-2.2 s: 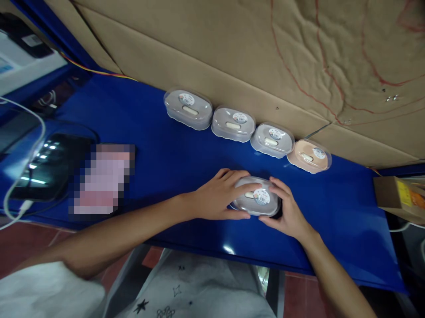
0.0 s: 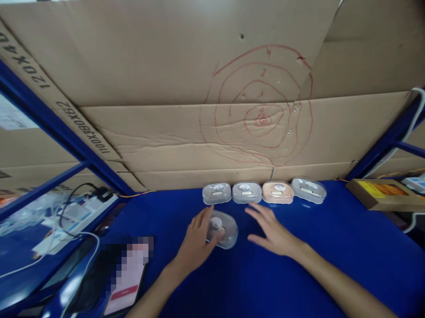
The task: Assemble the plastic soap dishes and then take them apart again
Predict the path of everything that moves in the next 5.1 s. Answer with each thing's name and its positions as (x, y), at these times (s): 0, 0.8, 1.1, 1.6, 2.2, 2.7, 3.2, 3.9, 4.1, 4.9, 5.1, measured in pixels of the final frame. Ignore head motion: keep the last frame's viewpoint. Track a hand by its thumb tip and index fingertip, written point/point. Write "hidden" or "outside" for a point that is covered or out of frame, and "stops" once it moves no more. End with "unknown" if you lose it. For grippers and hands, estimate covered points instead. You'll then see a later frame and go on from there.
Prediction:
clear lid with sticker: (222, 228) (244, 234) (250, 220) (246, 210) (246, 208) (246, 208) (246, 208) (246, 208) (246, 208) (239, 209) (237, 211)
grey slotted soap tray: (222, 231) (245, 239) (241, 239) (244, 247) (238, 241) (248, 230) (253, 213) (240, 241) (241, 239) (231, 239) (228, 238)
cream soap dish base: hidden hidden (241, 237) (244, 246) (242, 242) (237, 248) (250, 278) (258, 301) (255, 296) (243, 285) (243, 281)
left hand: (220, 230)/(215, 207) (244, 263)/(234, 219) (237, 267)/(232, 214) (236, 274)/(238, 230) (243, 269)/(232, 223) (240, 271)/(232, 221) (240, 304)/(255, 259) outside/(253, 284) outside/(251, 282) (234, 296)/(248, 268) (244, 280)/(246, 251)
right hand: (252, 236)/(248, 209) (251, 261)/(244, 227) (256, 242)/(252, 215) (261, 231)/(252, 213) (250, 275)/(241, 240) (256, 253)/(249, 223) (258, 232)/(257, 213) (255, 263)/(240, 242) (255, 261)/(242, 235) (253, 235)/(247, 215) (250, 236)/(245, 218)

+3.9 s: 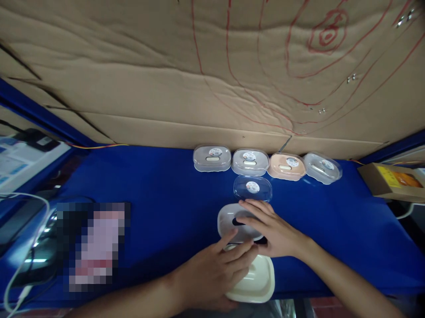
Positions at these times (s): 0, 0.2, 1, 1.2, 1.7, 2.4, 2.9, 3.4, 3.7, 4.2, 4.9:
clear lid with sticker: (252, 188) (252, 188) (241, 185) (237, 186) (232, 188) (216, 186) (172, 163) (166, 157) stops
grey slotted soap tray: (239, 222) (241, 221) (226, 216) (223, 217) (231, 221) (207, 217) (163, 189) (162, 180) stops
cream soap dish base: (251, 278) (249, 274) (235, 262) (238, 263) (236, 276) (222, 276) (185, 224) (189, 215) (178, 214) (163, 215) (163, 215)
clear lid with sticker: (212, 156) (212, 156) (212, 156) (212, 156) (212, 156) (212, 156) (212, 156) (212, 156) (212, 156) (216, 170) (239, 202)
grey slotted soap tray: (212, 161) (212, 161) (212, 161) (212, 161) (212, 161) (212, 161) (212, 161) (212, 161) (212, 161) (216, 175) (241, 220)
left hand: (241, 311)/(248, 263) (244, 312)/(246, 261) (225, 272)/(243, 247) (240, 260)/(245, 233) (257, 232)/(244, 207) (232, 217)/(228, 198) (190, 181)/(184, 168) (194, 200)/(182, 182) (188, 196)/(183, 178) (215, 191)/(217, 169) (230, 224)/(241, 196)
right hand: (251, 241)/(237, 220) (252, 240)/(241, 214) (253, 214)/(249, 192) (250, 214)/(245, 194) (250, 208)/(241, 198) (251, 252)/(263, 255) (248, 236)/(255, 240) (249, 231)/(253, 235) (249, 229)/(253, 233) (253, 223)/(247, 214) (247, 236)/(250, 197)

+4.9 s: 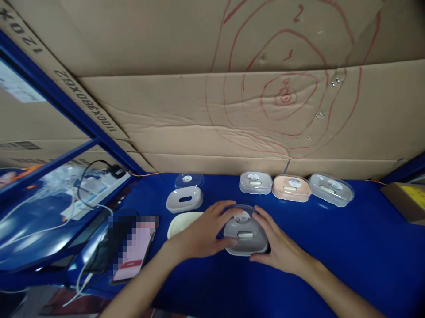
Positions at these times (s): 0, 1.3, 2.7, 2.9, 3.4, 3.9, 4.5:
clear lid with sticker: (243, 219) (217, 182) stops
grey slotted soap tray: (246, 238) (237, 210) (217, 201) stops
cream soap dish base: (246, 236) (246, 230) (210, 229) stops
clear lid with sticker: (256, 180) (256, 180) (256, 180) (253, 181) (265, 220) (266, 214) (240, 184)
light grey slotted soap tray: (256, 185) (256, 185) (256, 185) (253, 184) (267, 225) (274, 279) (275, 272)
left hand: (233, 237)/(242, 212) (234, 225)/(238, 198) (209, 245)/(210, 222) (220, 250)/(229, 228) (264, 293)/(280, 284) (268, 294)/(272, 280) (264, 285)/(269, 262)
right hand: (254, 258)/(253, 214) (255, 250)/(256, 209) (250, 208)/(248, 189) (257, 194)/(255, 176) (269, 239)/(268, 214) (268, 227)/(266, 206) (258, 231)/(250, 207)

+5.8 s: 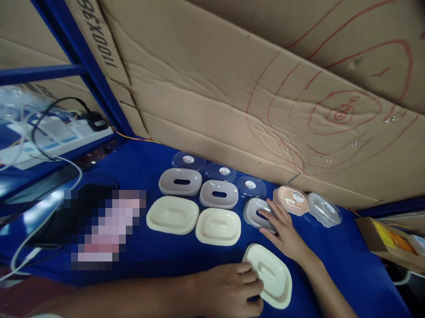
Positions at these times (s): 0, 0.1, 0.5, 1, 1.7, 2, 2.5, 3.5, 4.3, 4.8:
light grey slotted soap tray: (259, 214) (254, 207) stops
cream soap dish base: (268, 275) (266, 269) (259, 239) (262, 232) stops
clear lid with sticker: (292, 198) (292, 198) (288, 198) (296, 207) (305, 212) (266, 255) (283, 206) (281, 193) stops
peach slotted soap tray: (291, 201) (291, 201) (286, 200) (291, 210) (299, 217) (255, 255) (258, 267) (252, 250) (288, 223) (289, 216)
cream soap dish base: hidden hidden hidden hidden hidden (259, 255) (258, 264) (256, 249) (259, 274) (264, 275)
left hand: (258, 305)/(260, 301) (258, 304)/(263, 293) (255, 284)/(260, 262) (250, 273)/(264, 265) (251, 282)/(264, 260) (258, 301)/(250, 221) (255, 289)/(251, 231) (249, 266)/(250, 221) outside/(261, 250) outside/(256, 247)
right hand: (262, 228)/(258, 213) (258, 222)/(253, 206) (288, 212)/(291, 195) (288, 214)/(295, 200) (296, 220)/(302, 204) (267, 288)/(263, 230) (276, 214)/(282, 197) (258, 302)/(253, 237) (291, 236)/(288, 222) (284, 261)/(278, 225)

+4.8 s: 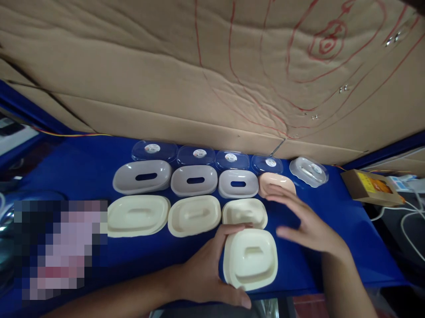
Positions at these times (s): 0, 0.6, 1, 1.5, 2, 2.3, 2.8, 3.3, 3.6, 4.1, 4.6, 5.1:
clear lid with sticker: (309, 170) (309, 170) (309, 170) (309, 170) (309, 170) (307, 168) (269, 225) (307, 175) (299, 175) (299, 171) stops
grey slotted soap tray: (309, 172) (309, 172) (309, 172) (309, 172) (309, 172) (305, 171) (263, 228) (244, 240) (245, 239) (247, 241) (241, 229) (264, 215)
cream soap dish base: hidden hidden hidden hidden hidden hidden (262, 225) (247, 240) (247, 238) (246, 234) (244, 228) (245, 240)
cream soap dish base: (250, 259) (292, 220) (288, 219) stops
left hand: outside/(242, 229) (216, 240)/(232, 222) (172, 234)/(182, 210) (171, 235)/(175, 208) (173, 232)/(178, 211) (207, 258)/(228, 255) (250, 292)/(230, 198) (229, 271)/(233, 206) (213, 213)/(243, 219) (218, 236)/(240, 225) (229, 245)/(235, 206) (232, 263)/(234, 206)
right hand: (273, 234)/(264, 201) (290, 245)/(286, 211) (290, 238)/(281, 221) (285, 234)/(271, 221) (295, 228)/(287, 212) (300, 179)/(314, 160) (274, 259)/(270, 199) (297, 189)/(318, 164) (297, 185)/(302, 170) (308, 180)/(309, 166) (254, 271)/(242, 220) (282, 242)/(262, 210)

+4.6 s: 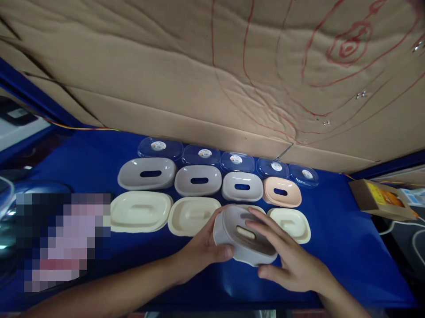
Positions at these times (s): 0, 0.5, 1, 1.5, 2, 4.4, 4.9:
grey slotted soap tray: (244, 235) (268, 222) (327, 209) (318, 199) stops
cream soap dish base: (245, 233) (246, 244) (249, 258) (250, 257) (270, 267) (329, 230) (329, 230)
left hand: (232, 253)/(238, 210) (234, 272)/(238, 211) (238, 294)/(244, 224) (239, 301)/(244, 223) outside/(251, 232) unknown
right hand: (255, 280)/(246, 226) (287, 253)/(267, 216) (337, 227)/(337, 209) (324, 218)/(333, 192) (277, 295)/(279, 244) unknown

